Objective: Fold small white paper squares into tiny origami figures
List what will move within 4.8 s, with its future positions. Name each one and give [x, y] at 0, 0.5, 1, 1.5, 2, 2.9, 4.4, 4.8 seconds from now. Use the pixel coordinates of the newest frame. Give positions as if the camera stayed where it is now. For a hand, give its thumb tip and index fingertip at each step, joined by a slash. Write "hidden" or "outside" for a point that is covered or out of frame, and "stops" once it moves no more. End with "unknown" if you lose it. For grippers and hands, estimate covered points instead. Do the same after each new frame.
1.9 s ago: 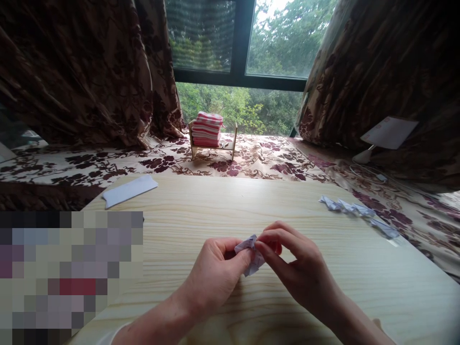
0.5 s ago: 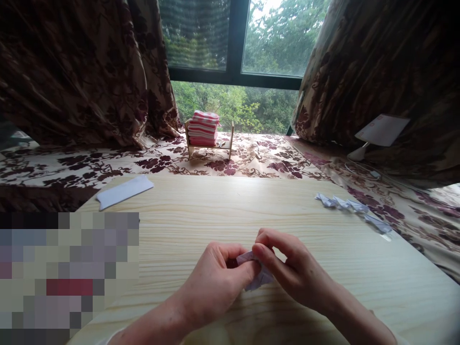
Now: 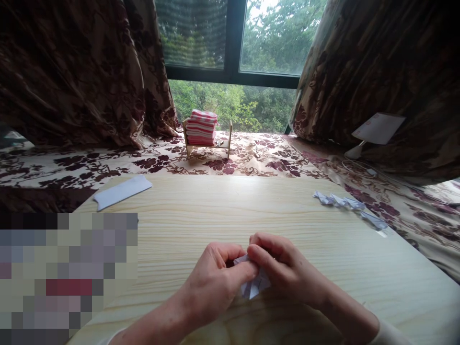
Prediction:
small folded white paper: [253, 278] [255, 273] [257, 280] [247, 260] [238, 235] [239, 240] [251, 265] [247, 262]
left hand: [263, 266]/[257, 284] [266, 261]/[258, 283] [269, 270]/[265, 291] [261, 250]/[253, 272] [243, 232]/[245, 243] [248, 242]/[244, 254] [260, 261]/[243, 275] [260, 260]/[246, 274]
right hand: [247, 247]/[264, 267] [250, 243]/[268, 265] [248, 247]/[266, 269] [251, 242]/[256, 260] [246, 243]/[245, 258] [243, 253]/[246, 270] [251, 242]/[255, 255] [248, 244]/[252, 252]

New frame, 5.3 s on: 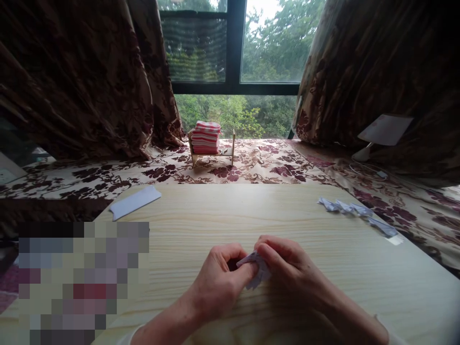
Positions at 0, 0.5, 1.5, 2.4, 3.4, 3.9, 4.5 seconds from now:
small folded white paper: [255, 268] [253, 260] [247, 258] [242, 258] stops
left hand: [261, 263]/[251, 279] [259, 256]/[257, 271] [254, 255]/[253, 267] [249, 263]/[250, 273] [247, 264]/[244, 272] stops
right hand: [254, 247]/[264, 269] [259, 241]/[267, 263] [257, 254]/[256, 255] [260, 261]/[250, 262] [258, 261]/[250, 268] [258, 261]/[249, 268] [258, 260]/[253, 271]

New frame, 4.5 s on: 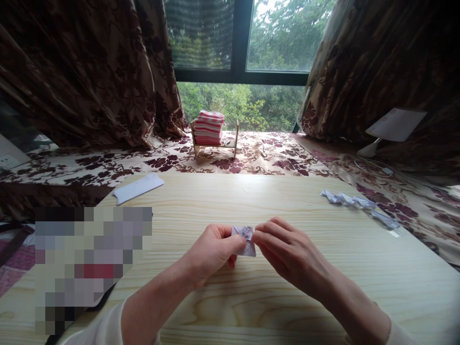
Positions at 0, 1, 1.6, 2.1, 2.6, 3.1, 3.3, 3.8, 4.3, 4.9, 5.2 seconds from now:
small folded white paper: [244, 241] [244, 235] [245, 236] [245, 230] [239, 232] [238, 232] [238, 234] [238, 236] [241, 240] stops
left hand: [248, 243]/[245, 254] [244, 235]/[242, 252] [248, 235]/[244, 252] [255, 232]/[258, 235] [252, 234]/[250, 242] [246, 226]/[245, 243] [245, 229]/[241, 246] [244, 229]/[240, 249] [247, 235]/[241, 251] [248, 237]/[247, 254] [247, 239]/[244, 257]
right hand: [260, 242]/[254, 253] [258, 227]/[255, 242] [255, 233]/[255, 244] [257, 225]/[257, 241] [259, 237]/[247, 230] [258, 239]/[245, 230] [257, 241]/[246, 234] [257, 241]/[245, 237] [258, 240]/[251, 242] [257, 238]/[256, 244] [257, 238]/[258, 248]

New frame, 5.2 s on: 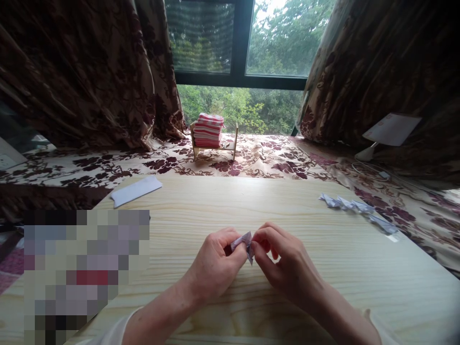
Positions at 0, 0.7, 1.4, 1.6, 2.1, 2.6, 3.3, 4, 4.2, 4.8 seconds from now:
small folded white paper: [243, 244] [243, 243] [246, 238] [243, 249] [239, 240] [242, 240] [249, 233] [242, 231] [241, 233] [248, 236]
left hand: [246, 245]/[243, 263] [249, 242]/[244, 259] [254, 234]/[248, 250] [251, 245]/[244, 259] [247, 233]/[248, 247] [249, 238]/[245, 253] [258, 245]/[257, 248] [248, 231]/[249, 244] [248, 232]/[249, 244] [254, 243]/[256, 254]
right hand: [256, 244]/[257, 254] [255, 241]/[256, 249] [257, 229]/[259, 247] [252, 239]/[255, 253] [251, 236]/[252, 253] [250, 241]/[250, 254] [257, 227]/[258, 243] [246, 240]/[252, 258] [247, 240]/[246, 250] [256, 229]/[258, 244]

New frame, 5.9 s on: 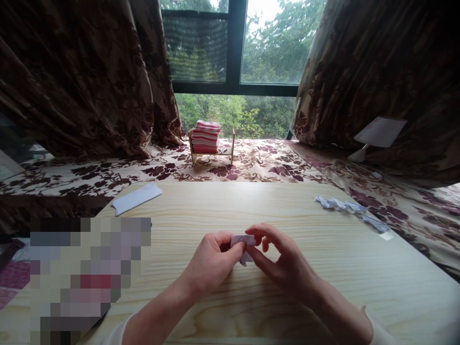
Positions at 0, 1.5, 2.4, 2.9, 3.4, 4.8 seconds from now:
left hand: [251, 244]/[257, 251] [247, 240]/[245, 254] [248, 241]/[241, 258] [246, 244]/[239, 260] [246, 247]/[239, 265] [246, 250]/[237, 266]
right hand: [254, 248]/[248, 236] [256, 244]/[246, 242] [255, 250]/[245, 253] [255, 249]/[247, 253] [253, 246]/[250, 253] [251, 246]/[252, 257]

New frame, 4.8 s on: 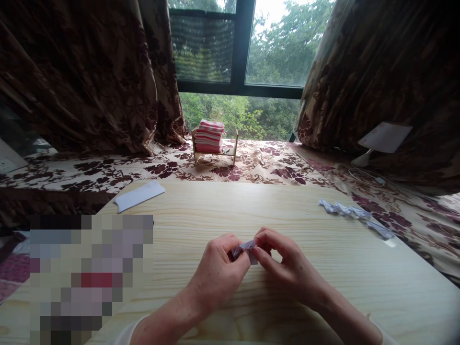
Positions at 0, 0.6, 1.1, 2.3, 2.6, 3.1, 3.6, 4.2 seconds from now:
small folded white paper: [247, 251] [244, 249] [242, 248] [242, 246] [241, 246] [242, 248] [238, 241] [242, 242]
left hand: [250, 252]/[241, 268] [249, 243]/[247, 259] [252, 242]/[250, 261] [247, 251]/[249, 263] [248, 250]/[250, 261] [252, 241]/[251, 257] [247, 237]/[244, 253] [249, 240]/[252, 251]
right hand: [255, 249]/[256, 259] [262, 241]/[262, 252] [256, 251]/[257, 261] [259, 254]/[251, 260] [257, 258]/[249, 261] [256, 259]/[248, 260] [260, 247]/[254, 248] [255, 242]/[253, 254]

